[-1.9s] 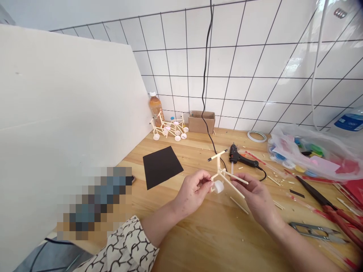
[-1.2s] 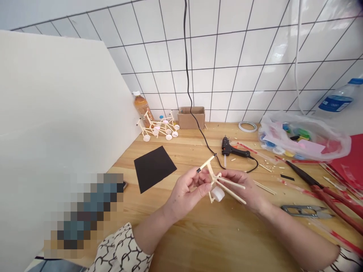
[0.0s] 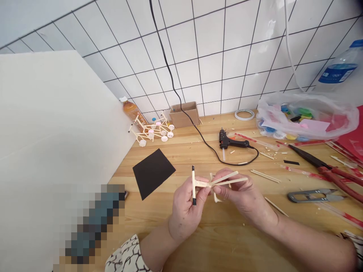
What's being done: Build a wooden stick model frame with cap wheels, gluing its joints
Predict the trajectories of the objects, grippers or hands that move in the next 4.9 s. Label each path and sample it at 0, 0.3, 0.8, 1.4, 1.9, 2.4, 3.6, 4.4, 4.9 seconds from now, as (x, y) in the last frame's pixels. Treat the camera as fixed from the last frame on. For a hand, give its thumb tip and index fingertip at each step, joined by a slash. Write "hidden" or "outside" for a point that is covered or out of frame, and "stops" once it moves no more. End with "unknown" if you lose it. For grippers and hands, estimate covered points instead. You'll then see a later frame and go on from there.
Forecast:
left hand: (206, 190)/(209, 187) (207, 191)/(209, 188) (205, 187)/(208, 183) (208, 190)/(213, 189) (208, 189)/(210, 187) (208, 190)/(210, 189) (207, 185)/(208, 181) (208, 183)/(208, 180) (207, 184)/(208, 179)
right hand: (215, 189)/(214, 187) (215, 188)/(215, 189) (214, 188)/(211, 183) (214, 189)/(214, 188) (214, 188)/(213, 185) (214, 191)/(213, 190) (216, 184)/(215, 181) (219, 178)/(219, 180) (219, 178)/(219, 180)

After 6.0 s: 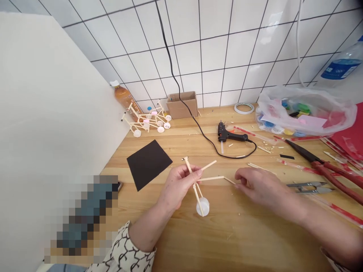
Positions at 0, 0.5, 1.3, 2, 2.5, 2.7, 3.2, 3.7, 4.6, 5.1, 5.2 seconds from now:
wooden stick bicycle frame with white cap wheel: (195, 183) (197, 185) (200, 187) (202, 190) stops
short wooden stick: (231, 181) (258, 149) (232, 179) (229, 177) (228, 178) (228, 178) (228, 178) (228, 178) (247, 179) (251, 184) (243, 184)
left hand: (205, 171)/(202, 172) (204, 172)/(202, 174) (207, 176)/(205, 180) (211, 180)/(208, 184) (211, 180)/(208, 184) (211, 179)/(208, 184) (211, 180)/(208, 184) (211, 180)/(208, 184) (209, 179)/(207, 185) (211, 181)/(208, 186) (212, 182)/(209, 186)
right hand: (240, 182)/(242, 186) (254, 157)/(258, 162) (229, 176)/(232, 181) (226, 175)/(228, 180) (226, 175)/(229, 180) (226, 176)/(227, 181) (226, 175)/(227, 181) (226, 174)/(227, 181) (259, 183)/(266, 188) (256, 192)/(262, 198) (242, 186)/(247, 193)

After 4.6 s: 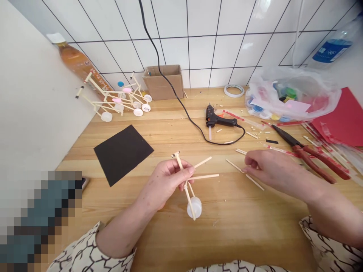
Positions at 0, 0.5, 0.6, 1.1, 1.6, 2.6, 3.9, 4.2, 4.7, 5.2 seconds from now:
short wooden stick: (235, 165) (239, 170) (232, 172) (221, 172) stops
right hand: (246, 169)/(252, 173) (244, 179)/(249, 184) (231, 174)/(236, 181) (220, 173)/(225, 179) (219, 172)/(224, 177) (217, 173)/(223, 177) (219, 170)/(222, 176) (219, 171)/(222, 177) (219, 172)/(222, 178) (219, 168)/(221, 175)

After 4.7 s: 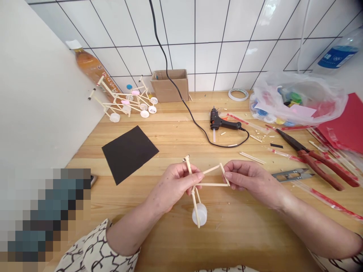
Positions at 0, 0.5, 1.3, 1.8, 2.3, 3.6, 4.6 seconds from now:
right hand: (223, 174)/(226, 180) (224, 170)/(225, 177) (222, 170)/(225, 178) (223, 171)/(225, 178) (227, 171)/(230, 179) (226, 169)/(224, 173) (226, 173)/(225, 178)

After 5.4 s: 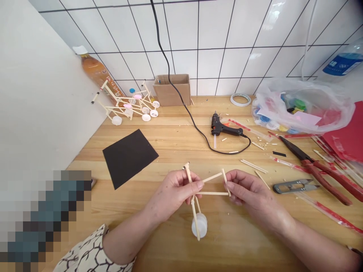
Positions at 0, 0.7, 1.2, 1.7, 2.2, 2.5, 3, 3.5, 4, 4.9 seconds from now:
wooden stick bicycle frame with white cap wheel: (195, 195) (194, 196) (195, 195) (196, 196) (196, 195) (195, 196) (195, 195) (195, 195) (195, 194) (187, 178)
short wooden stick: (226, 182) (226, 183) (227, 182) (226, 181) (227, 181) (228, 181) (227, 181) (227, 181) (226, 180) (219, 176)
left hand: (205, 183)/(201, 188) (206, 183)/(202, 187) (206, 183)/(202, 187) (207, 184)/(203, 187) (206, 183)/(203, 186) (206, 183)/(203, 187) (206, 183)/(203, 188) (207, 183)/(203, 187) (205, 182)/(202, 184) (199, 170)/(193, 172)
right hand: (226, 183)/(224, 186) (226, 183)/(225, 186) (226, 181)/(223, 186) (226, 180)/(223, 184) (225, 177)/(225, 185) (226, 177)/(226, 184) (225, 178)/(224, 185) (225, 178)/(221, 181) (224, 178)/(220, 182) (216, 174)/(216, 177)

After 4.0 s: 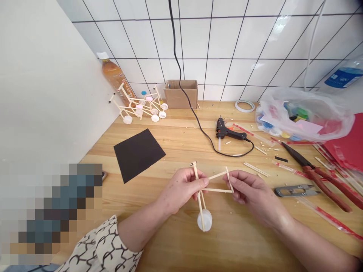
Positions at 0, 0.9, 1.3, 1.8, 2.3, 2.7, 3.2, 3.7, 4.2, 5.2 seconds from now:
wooden stick bicycle frame with white cap wheel: (200, 190) (193, 177) (191, 170) (194, 173) (190, 167) (193, 167) stops
short wooden stick: (230, 180) (223, 176) (223, 178) (223, 180) (219, 187) (212, 190) (210, 193) (207, 190) stops
left hand: (211, 180)/(207, 182) (205, 169)/(199, 171) (203, 164)/(200, 163) (193, 189)/(192, 179) (188, 169)/(191, 166) (187, 163)/(192, 165) (189, 165)/(195, 167) stops
right hand: (228, 177)/(224, 181) (220, 173)/(220, 177) (221, 177)/(219, 178) (224, 181)/(225, 182) (222, 188)/(218, 189) (218, 185)/(214, 192) (218, 191)/(215, 194) (217, 186)/(215, 190) (214, 186)/(211, 190) (215, 186)/(211, 189)

